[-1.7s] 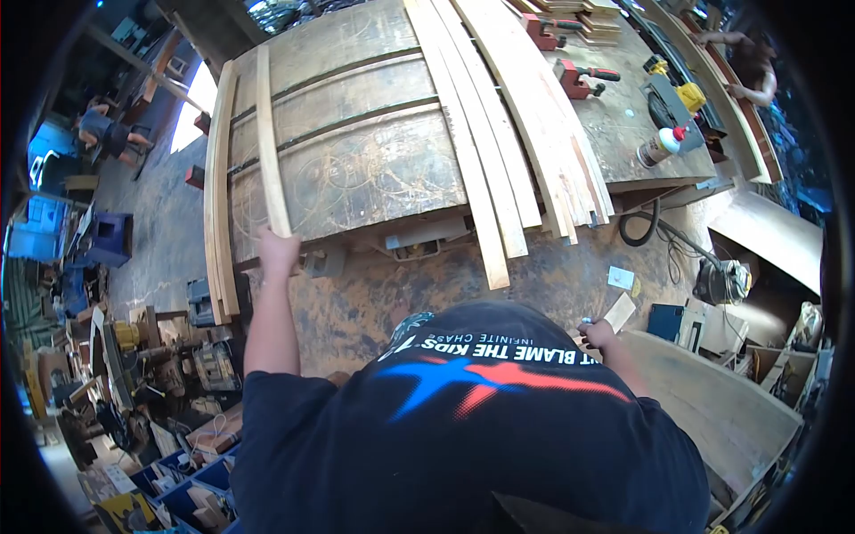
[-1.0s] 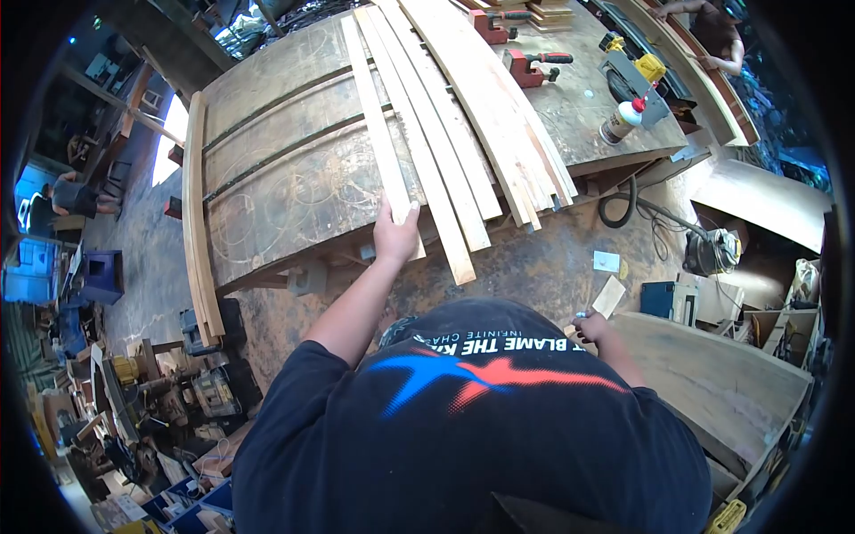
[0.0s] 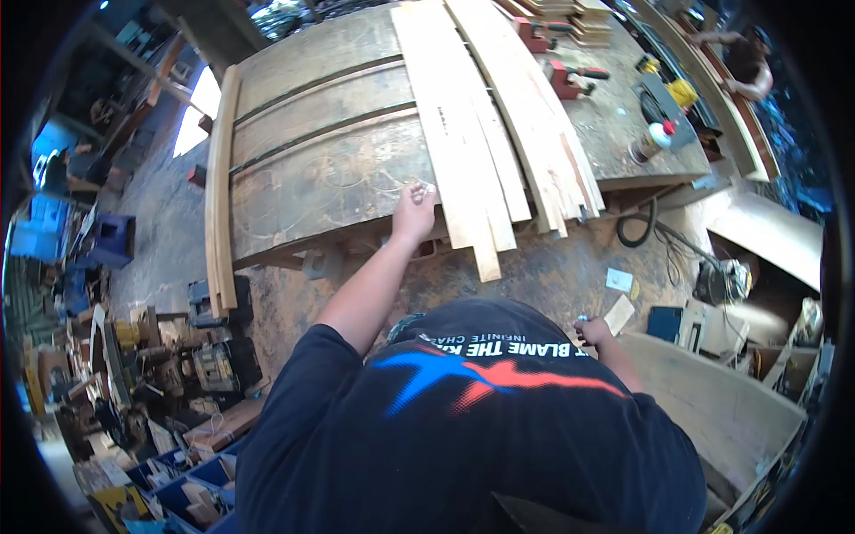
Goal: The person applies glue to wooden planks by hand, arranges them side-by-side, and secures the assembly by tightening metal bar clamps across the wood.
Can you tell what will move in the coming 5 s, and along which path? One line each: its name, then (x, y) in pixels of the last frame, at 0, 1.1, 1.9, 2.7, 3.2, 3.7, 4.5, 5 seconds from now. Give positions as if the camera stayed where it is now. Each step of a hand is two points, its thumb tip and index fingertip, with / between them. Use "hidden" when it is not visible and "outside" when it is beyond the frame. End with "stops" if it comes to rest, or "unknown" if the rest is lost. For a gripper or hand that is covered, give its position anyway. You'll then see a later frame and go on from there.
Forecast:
pale wooden strip: (224, 180) (330, 158) (410, 129) stops
pale wooden strip: (219, 183) (219, 183) (219, 183) (214, 170) (324, 133) (392, 125) stops
long tan wooden strip: (211, 184) (211, 184) (211, 184) (211, 184) (211, 184) (211, 184) (212, 165) (252, 173)
left hand: (427, 192)/(410, 185) (364, 222)/(348, 213) (434, 192)/(429, 182) (222, 262)/(212, 252) (344, 208)/(331, 202) (416, 195)/(404, 190) (222, 238)/(204, 236) (277, 208)/(283, 214)
right hand: (573, 324)/(577, 326) (573, 321)/(579, 324) (583, 335)/(587, 340) (582, 325)/(588, 326) (569, 316)/(575, 315) (580, 327)/(585, 330) (542, 326)/(545, 332) (509, 321)/(520, 325)

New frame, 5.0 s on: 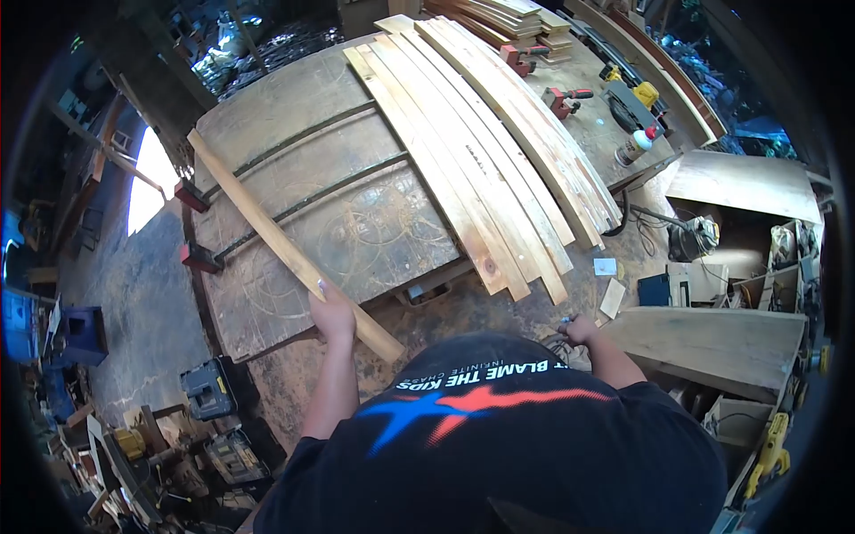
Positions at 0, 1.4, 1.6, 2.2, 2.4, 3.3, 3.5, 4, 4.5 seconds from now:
long tan wooden strip: (278, 243) (416, 179) (413, 183) (393, 169) stops
left hand: (322, 281)/(324, 286) (453, 228)/(434, 233) (433, 215)/(409, 209) (404, 229)/(388, 212) (362, 217)/(347, 198) (313, 201)/(315, 195) (320, 200)/(317, 190) (400, 213)/(391, 188) (411, 269)/(401, 245)
right hand: (559, 333)/(566, 333) (618, 282)/(618, 269) (564, 233)/(562, 218) (469, 139)/(498, 125) (468, 139)/(501, 117) (474, 145)/(492, 131) (472, 147)/(487, 128) (467, 134)/(488, 120) (663, 124)/(658, 86)

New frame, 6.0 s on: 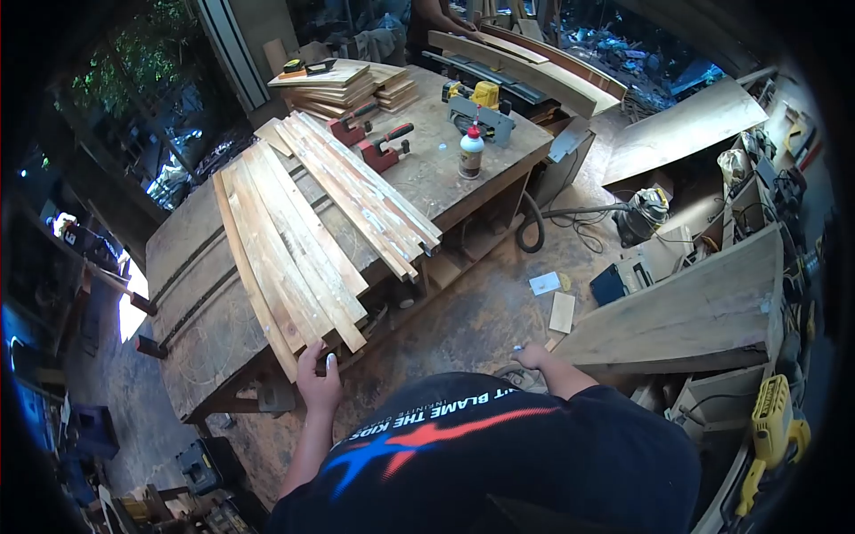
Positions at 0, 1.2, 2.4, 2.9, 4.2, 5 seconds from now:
glue-smeared wooden panel: (361, 191) (361, 191) (361, 191) (347, 199) (348, 203) (349, 179)
left hand: (330, 358)/(320, 344) (314, 431)/(311, 434) (262, 208)/(272, 209) (311, 165)/(310, 176) (302, 145)/(313, 173) (293, 152)/(305, 162)
right hand: (513, 361)/(520, 357) (519, 357)/(531, 354) (388, 153)/(391, 149) (335, 134)/(344, 143) (336, 125)/(343, 138) (322, 132)/(326, 125)

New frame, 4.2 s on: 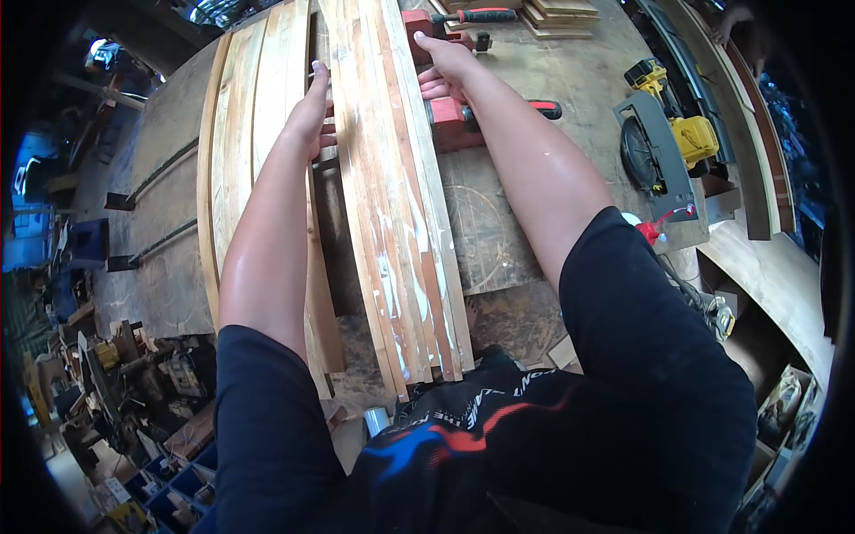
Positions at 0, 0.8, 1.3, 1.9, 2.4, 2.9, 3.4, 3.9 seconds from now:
left hand: (319, 63)/(341, 102) (266, 112)/(311, 105) (197, 384)/(244, 366) (186, 419)/(216, 411) (242, 439)/(283, 420) (374, 489)/(403, 449) (418, 494)/(429, 441) (414, 491)/(421, 441)
right hand: (412, 35)/(425, 53) (339, 82)/(369, 47) (490, 396)/(492, 350) (441, 491)/(448, 439) (567, 398)/(563, 368) (577, 273)/(607, 262) (550, 292)/(574, 276) (534, 293)/(525, 285)

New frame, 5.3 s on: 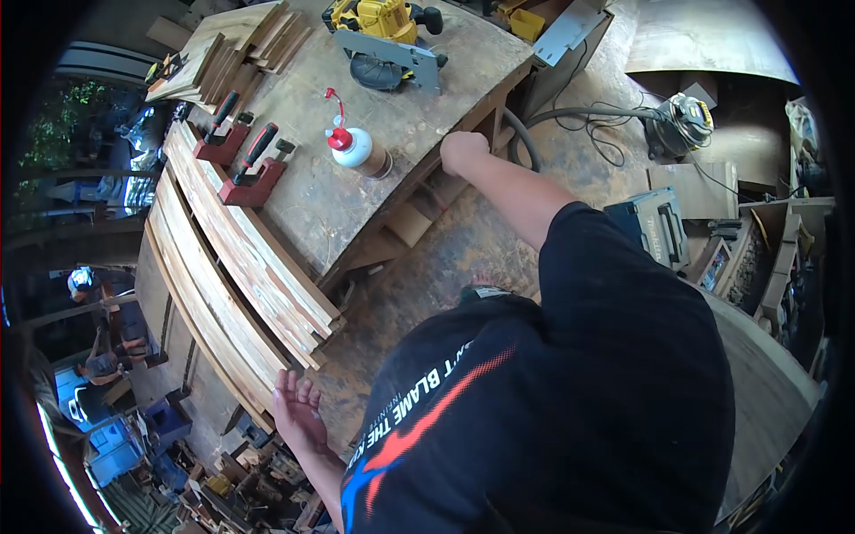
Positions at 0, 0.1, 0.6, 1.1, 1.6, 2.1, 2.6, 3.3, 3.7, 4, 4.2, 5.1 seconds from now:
left hand: (273, 391)/(282, 371) (271, 389)/(281, 369) (272, 382)/(279, 364) (281, 381)/(290, 357) (274, 412)/(278, 388) (222, 445)/(222, 423) (279, 453)/(283, 451) (279, 479)/(282, 478) (247, 449)/(251, 449) (235, 399)/(238, 399) (236, 376)/(238, 377) (235, 352)/(238, 356)
right hand: (460, 162)/(462, 155) (462, 156)/(464, 151) (470, 150)/(469, 145) (418, 195)/(407, 155) (361, 285)/(346, 257) (251, 339)/(241, 308) (236, 451)/(225, 438) (205, 440)/(200, 434) (197, 422)/(192, 419) (193, 408)/(187, 402) (195, 404)/(188, 397) (198, 403)/(193, 393)

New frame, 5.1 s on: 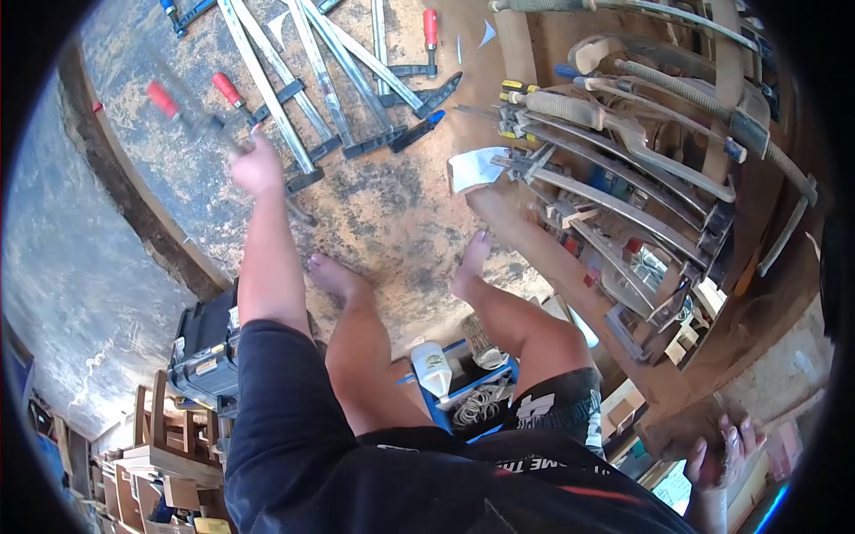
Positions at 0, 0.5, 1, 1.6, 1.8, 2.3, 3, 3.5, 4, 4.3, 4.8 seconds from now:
red-handled metal F-clamp: (227, 143) (283, 123) (242, 135) outside hidden outside hidden hidden hidden hidden hidden
long red-handled metal F-clamp: (261, 80) (265, 80) (235, 88) (142, 525) hidden (737, 520) (759, 441) (740, 422) (755, 389) (772, 406) (776, 412)
left hand: (260, 127)/(254, 149) (322, 100)/(302, 109) (264, 131)/(257, 138) outside outside outside unknown
right hand: (710, 442)/(734, 427) (709, 449)/(731, 430) (705, 444)/(729, 434) (706, 480)/(731, 468) (691, 517)/(712, 509) outside (760, 441)/(763, 427) (734, 415)/(732, 413) (752, 385)/(752, 377) (771, 404)/(775, 392) (773, 431)/(784, 410)

